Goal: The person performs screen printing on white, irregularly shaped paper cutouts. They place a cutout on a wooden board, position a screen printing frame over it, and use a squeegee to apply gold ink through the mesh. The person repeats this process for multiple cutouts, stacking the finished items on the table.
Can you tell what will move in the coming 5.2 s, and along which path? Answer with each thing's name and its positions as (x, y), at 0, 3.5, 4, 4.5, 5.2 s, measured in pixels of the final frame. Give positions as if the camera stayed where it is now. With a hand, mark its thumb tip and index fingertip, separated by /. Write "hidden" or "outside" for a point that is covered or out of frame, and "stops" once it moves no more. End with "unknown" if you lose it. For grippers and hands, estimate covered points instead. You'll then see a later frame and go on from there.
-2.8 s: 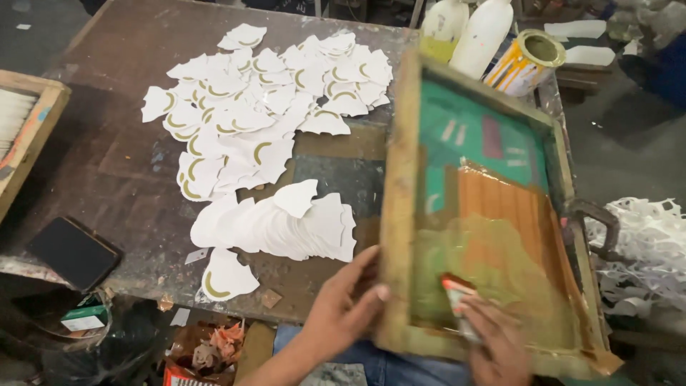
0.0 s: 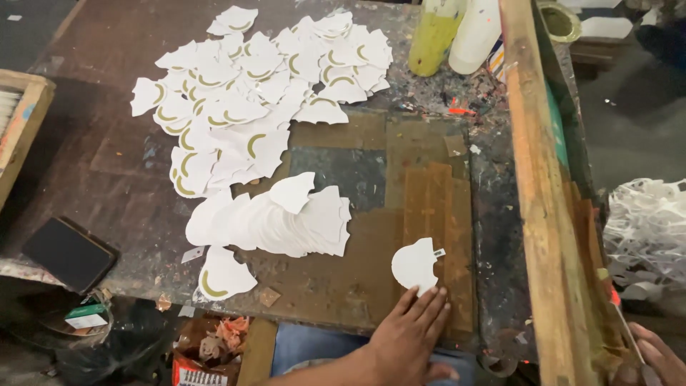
left hand: (454, 373)/(443, 300) (449, 346)/(438, 285) (450, 332)/(432, 269) (438, 352)/(433, 293) (423, 367)/(434, 305)

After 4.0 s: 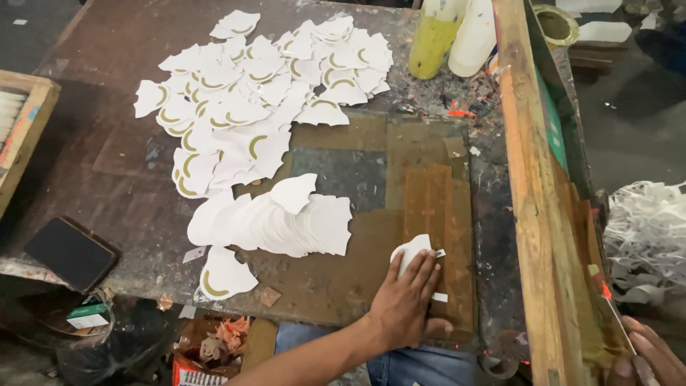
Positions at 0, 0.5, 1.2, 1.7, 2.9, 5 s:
wooden screen printing frame: (553, 204) (549, 213) (549, 212) (470, 217) (461, 220) hidden
small orange and white squeegee: (617, 320) (611, 318) (607, 313) (525, 316) (399, 314) hidden
left hand: (451, 325)/(433, 263) (440, 343)/(435, 286) (425, 357)/(436, 297) (364, 273)/(351, 250) (360, 289)/(340, 257) (435, 350)/(427, 285)
right hand: (626, 348)/(630, 338) (616, 351)/(625, 341) (616, 341)/(629, 327) (519, 323)/(529, 298) (416, 342)/(398, 314) unknown

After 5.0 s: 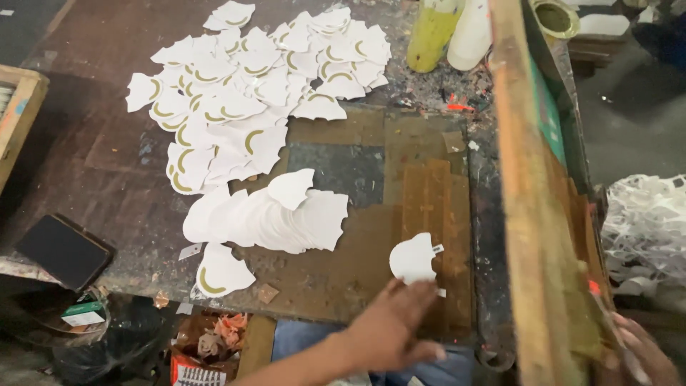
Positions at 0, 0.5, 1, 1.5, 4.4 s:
wooden screen printing frame: hidden (501, 194) (568, 216) (478, 206) (554, 202)
small orange and white squeegee: hidden (498, 303) (644, 331) (458, 304) (624, 322)
white paper cutout: (413, 258) (398, 248) (415, 262) hidden (220, 115)
left hand: (438, 354)/(429, 287) (398, 306)/(398, 253) (436, 343)/(433, 289) (375, 282)/(369, 244) (441, 354)/(435, 292)

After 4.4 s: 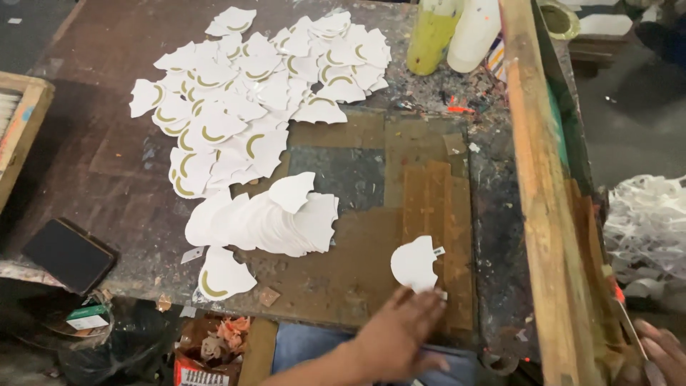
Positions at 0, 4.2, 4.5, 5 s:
small orange and white squeegee: (629, 324) (639, 327) (639, 319) (613, 311)
left hand: (443, 360)/(435, 297) (463, 339)/(444, 273) (440, 342)/(440, 287) (428, 320)/(436, 284)
right hand: (652, 341)/(658, 327) (633, 350)/(636, 337) (640, 346)/(656, 341) (619, 341)/(627, 322)

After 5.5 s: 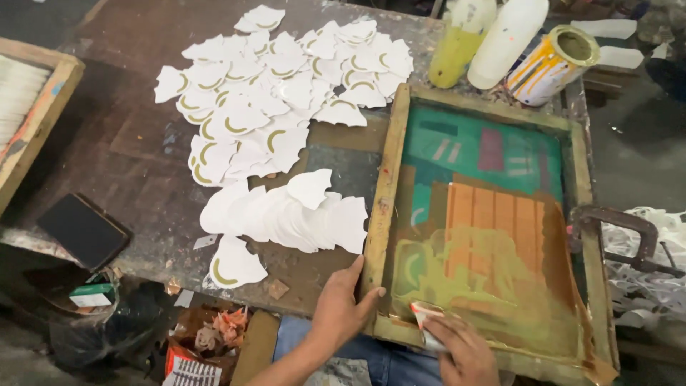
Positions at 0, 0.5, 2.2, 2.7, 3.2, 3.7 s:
wooden screen printing frame: (485, 231) (487, 225) (568, 194) (564, 202) (572, 220) (541, 208)
small orange and white squeegee: (429, 324) (411, 318) (631, 323) (627, 331) (643, 344) (549, 314)
white paper cutout: hidden hidden (366, 226) (403, 254) (432, 262) (438, 266)
left hand: (379, 291)/(361, 257) (375, 289)/(360, 257) (384, 264)/(378, 246) (432, 322)/(422, 287) (473, 359)/(463, 289) (430, 301)/(419, 244)
right hand: (446, 349)/(429, 323) (425, 351)/(406, 321) (630, 350)/(637, 335) (632, 353)/(646, 343) (643, 382)/(661, 374) (562, 346)/(571, 324)

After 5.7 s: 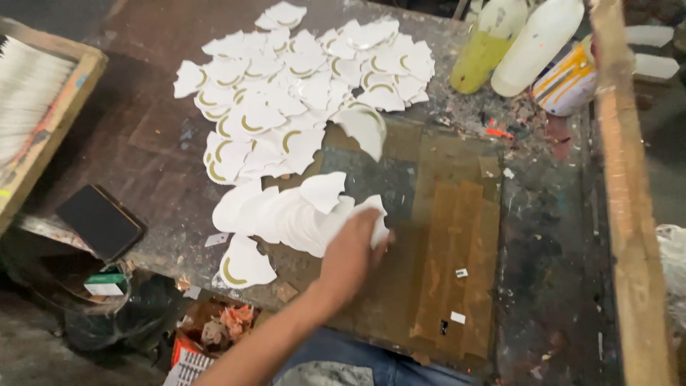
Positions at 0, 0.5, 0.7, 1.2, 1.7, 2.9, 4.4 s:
wooden screen printing frame: hidden hidden hidden (559, 224) (548, 229) (491, 238) hidden
small orange and white squeegee: hidden hidden hidden (590, 340) (590, 353) (426, 295) hidden
white paper cutout: (362, 129) (352, 116) stops
white paper cutout: (368, 218) (418, 261) (433, 258) (446, 277) (440, 276) hidden (317, 119)
left hand: (384, 231)/(374, 210) (452, 334)/(438, 275) (473, 342)/(460, 276) (447, 331)/(441, 272) (454, 345)/(460, 293) (384, 296)/(362, 257) (339, 192)/(329, 178)

